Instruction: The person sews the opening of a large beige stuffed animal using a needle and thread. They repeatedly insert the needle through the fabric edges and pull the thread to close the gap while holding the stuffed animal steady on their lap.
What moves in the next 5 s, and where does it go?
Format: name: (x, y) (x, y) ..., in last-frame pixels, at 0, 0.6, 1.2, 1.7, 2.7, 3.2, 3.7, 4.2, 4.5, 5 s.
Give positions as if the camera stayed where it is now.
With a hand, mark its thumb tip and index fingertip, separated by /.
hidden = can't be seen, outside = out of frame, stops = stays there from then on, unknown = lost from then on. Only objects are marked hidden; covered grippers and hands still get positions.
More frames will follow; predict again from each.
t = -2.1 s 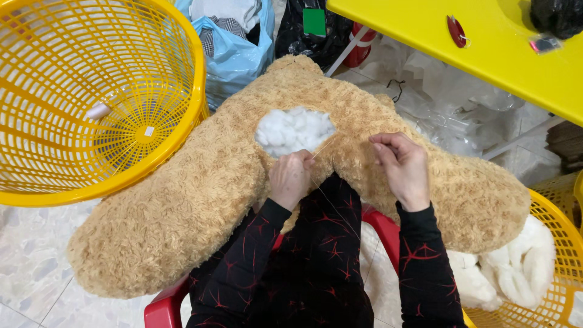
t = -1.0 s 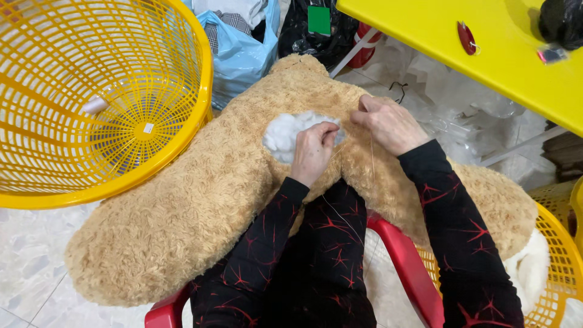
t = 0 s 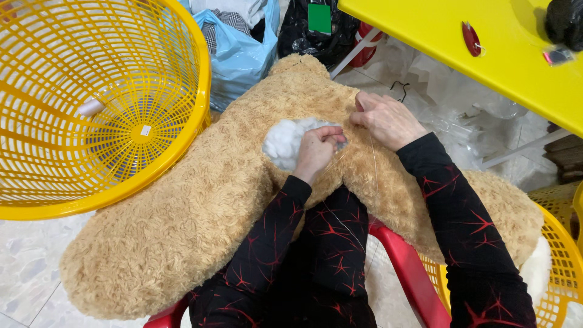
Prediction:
sewing needle with thread: (350, 122) (348, 126) (343, 128) (330, 135) (303, 198) (292, 239) (273, 279) (327, 163) (328, 151) (306, 175)
left hand: (336, 136)/(343, 131) (341, 127)/(343, 130) (339, 134)/(341, 132) (342, 140)/(335, 131) (299, 213)/(307, 195) (287, 234)/(288, 229) (265, 282)/(263, 280) (328, 159)/(325, 161) (329, 150)/(330, 151) (305, 176)/(304, 178)
right hand: (365, 123)/(356, 124) (361, 125)/(357, 126) (354, 126)/(349, 117) (353, 128)/(350, 121) (321, 248)/(311, 242) (334, 285)/(326, 295) (337, 265)/(326, 271) (342, 264)/(334, 269) (344, 258)/(345, 239) (348, 243)/(346, 230)

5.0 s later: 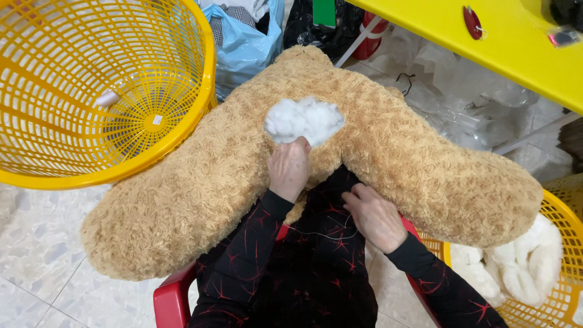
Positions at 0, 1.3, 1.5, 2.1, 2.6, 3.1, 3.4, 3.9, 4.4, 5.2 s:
sewing needle with thread: (306, 146) (327, 157) (331, 144) (338, 136) (336, 137) (339, 138) (336, 142) (329, 149) (336, 170) (363, 178)
left hand: (305, 146)/(304, 149) (312, 157)/(317, 160) (319, 139)/(321, 133) (331, 125)/(332, 123) (330, 124)/(332, 115) (342, 128)/(343, 129) (341, 130)/(341, 131) (337, 134)/(338, 136) (333, 127)/(336, 128) (343, 177)/(341, 167)
right hand: (347, 208)/(345, 197) (335, 143)/(333, 149) (341, 139)/(337, 145) (341, 151)/(339, 156) (341, 153)/(339, 160) (335, 158)/(335, 163) (332, 160)/(331, 165) (328, 162)/(330, 169) (339, 180)/(336, 189) (373, 181)/(370, 177)

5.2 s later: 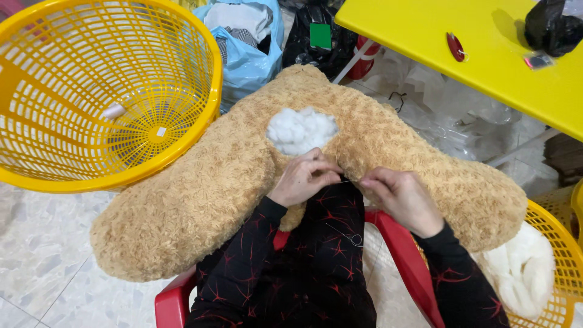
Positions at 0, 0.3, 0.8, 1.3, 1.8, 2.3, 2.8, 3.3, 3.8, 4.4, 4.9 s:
sewing needle with thread: (356, 181) (412, 176) (490, 98) (365, 132) (376, 131) (378, 116) (377, 120) (387, 114) (401, 107) (343, 121) (337, 130)
left hand: (337, 181)/(336, 172) (318, 160)/(323, 160) (301, 152)/(301, 154) (333, 156)/(331, 137) (359, 141)/(361, 131) (372, 136)/(366, 124) (363, 127)/(362, 125) (341, 161)/(344, 164) (341, 202)/(340, 203) (326, 142)/(326, 140) (334, 142)/(328, 144)
right hand: (366, 184)/(363, 180) (415, 184)/(414, 176) (493, 102)/(496, 101) (378, 132)/(372, 129) (385, 132)/(377, 130) (389, 113)/(381, 117) (377, 122)/(376, 119) (395, 103)/(388, 98) (414, 92)/(416, 83) (352, 122)/(348, 120) (343, 122)/(342, 124)

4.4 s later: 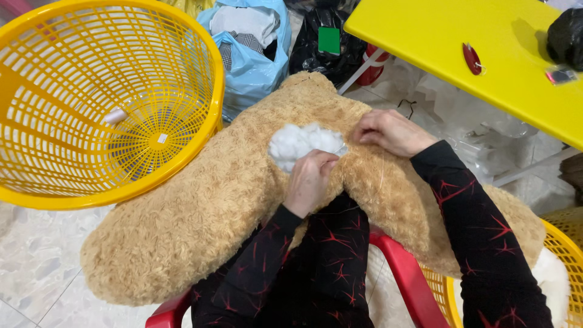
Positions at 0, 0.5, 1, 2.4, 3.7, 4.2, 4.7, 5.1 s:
sewing needle with thread: (352, 139) (345, 147) (345, 147) (343, 145) (341, 146) (334, 151) (328, 160) (333, 178)
left hand: (333, 161)/(334, 159) (341, 159)/(335, 161) (342, 157)/(337, 157) (338, 160)/(340, 153) (339, 162)/(342, 154) (339, 158)/(342, 152) (340, 162)/(342, 156) (338, 182)/(338, 175)
right hand: (361, 140)/(357, 138) (352, 139)/(350, 141) (356, 140)/(348, 139) (348, 141)/(347, 141) (346, 140)/(345, 139) (346, 137)/(342, 133) (354, 151)/(354, 141) (372, 175)/(379, 175)

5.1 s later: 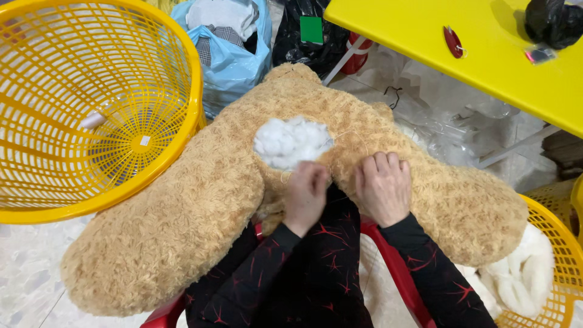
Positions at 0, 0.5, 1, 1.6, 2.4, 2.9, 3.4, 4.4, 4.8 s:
sewing needle with thread: (321, 173) (350, 194) (306, 163) (274, 158) (264, 144) (323, 228) (357, 245) (337, 179) (341, 200)
left hand: (326, 177)/(326, 170) (356, 197)/(346, 191) (306, 163)/(309, 168) (271, 159)/(274, 160) (261, 145)/(261, 147) (308, 188)/(299, 189) (351, 265)/(355, 269) (335, 168)/(329, 166) (337, 233)/(337, 236)
right hand: (358, 168)/(365, 167) (387, 149)/(392, 142) (357, 178)/(358, 176) (335, 159)/(345, 157) (336, 165)/(341, 169) (352, 293)/(347, 276) (365, 210)/(360, 205) (352, 188)/(347, 183) (339, 178)/(337, 173)

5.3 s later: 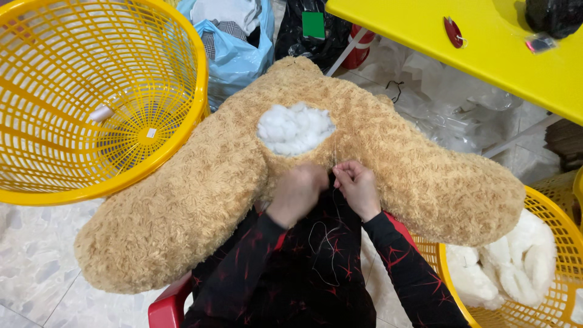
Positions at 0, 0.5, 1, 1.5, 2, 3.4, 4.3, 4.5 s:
sewing needle with thread: (332, 173) (332, 147) (332, 138) (329, 134) (331, 152) (469, 144) (456, 132) (453, 140)
left hand: (320, 178)/(323, 181) (329, 137)/(328, 135) (330, 129)/(330, 128) (326, 127)/(326, 122) (334, 138)/(335, 142) (317, 142)/(317, 141) (307, 157)/(310, 152) (306, 157)/(308, 154)
right hand: (336, 170)/(335, 171) (331, 171)/(330, 171) (324, 178)/(325, 177) (322, 183)/(322, 184) (319, 186)/(320, 187) outside (365, 186)/(361, 186) (336, 214)/(332, 214)

